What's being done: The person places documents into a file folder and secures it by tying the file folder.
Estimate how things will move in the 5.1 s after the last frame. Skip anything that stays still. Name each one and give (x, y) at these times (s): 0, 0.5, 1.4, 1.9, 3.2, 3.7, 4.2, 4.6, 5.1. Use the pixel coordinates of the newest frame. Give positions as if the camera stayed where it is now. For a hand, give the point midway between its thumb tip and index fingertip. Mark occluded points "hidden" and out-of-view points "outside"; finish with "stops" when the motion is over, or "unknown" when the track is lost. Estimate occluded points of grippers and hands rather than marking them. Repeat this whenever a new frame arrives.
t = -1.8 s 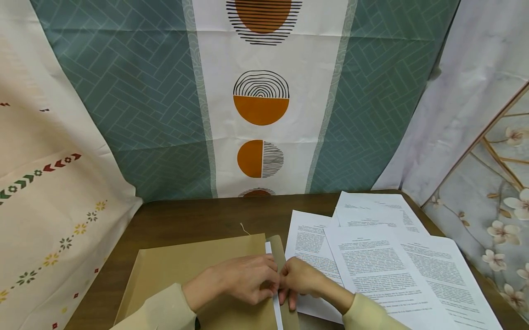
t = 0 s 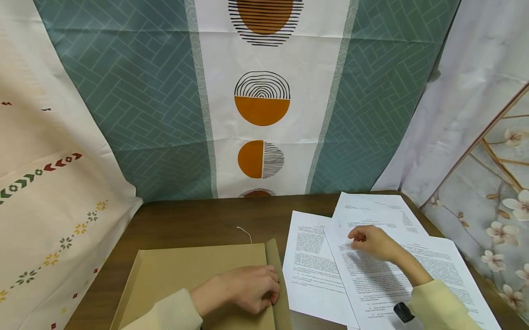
printed white paper sheet: (383, 281) (383, 281) (383, 281) (379, 272) (393, 253) (372, 233) (357, 233) (345, 233) (345, 234)
right hand: (348, 244) (363, 234) (359, 235) (360, 235) (410, 213) (410, 213) unknown

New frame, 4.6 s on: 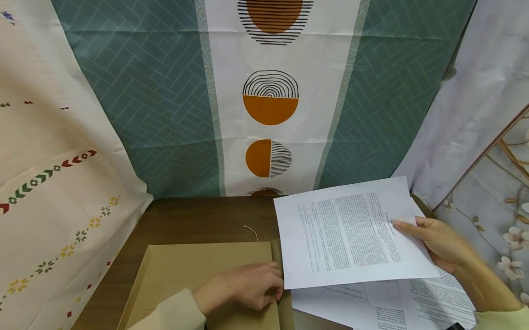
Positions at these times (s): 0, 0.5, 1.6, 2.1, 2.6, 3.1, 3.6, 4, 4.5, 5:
printed white paper sheet: (351, 234) (352, 235) (324, 271) (291, 277) (281, 279) (283, 279) (284, 280) (282, 282) (281, 287) (278, 290)
left hand: (270, 301) (266, 296) (266, 289) (268, 289) stops
right hand: (393, 228) (392, 229) (358, 257) (328, 266) (323, 273) (305, 271) (287, 277) (280, 277) stops

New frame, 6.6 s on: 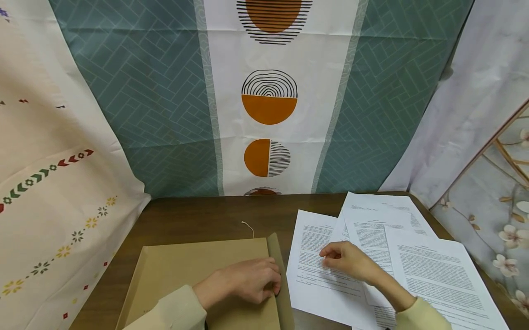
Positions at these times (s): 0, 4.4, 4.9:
printed white paper sheet: (435, 281) hidden (381, 220)

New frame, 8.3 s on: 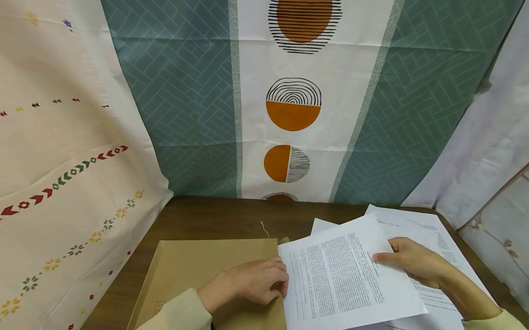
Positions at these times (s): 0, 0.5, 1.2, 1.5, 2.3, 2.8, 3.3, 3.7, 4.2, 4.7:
printed white paper sheet: hidden (300, 284) (297, 286) (297, 286) (298, 286) (295, 287) (291, 296) (290, 299) hidden hidden

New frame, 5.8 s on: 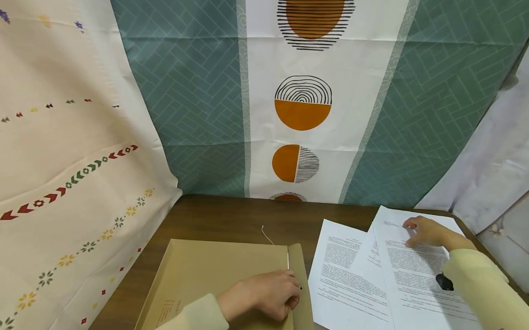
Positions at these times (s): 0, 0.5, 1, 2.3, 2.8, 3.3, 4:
printed white paper sheet: (426, 274) (427, 275) (428, 276) (428, 275) (425, 269) (408, 240) (385, 230)

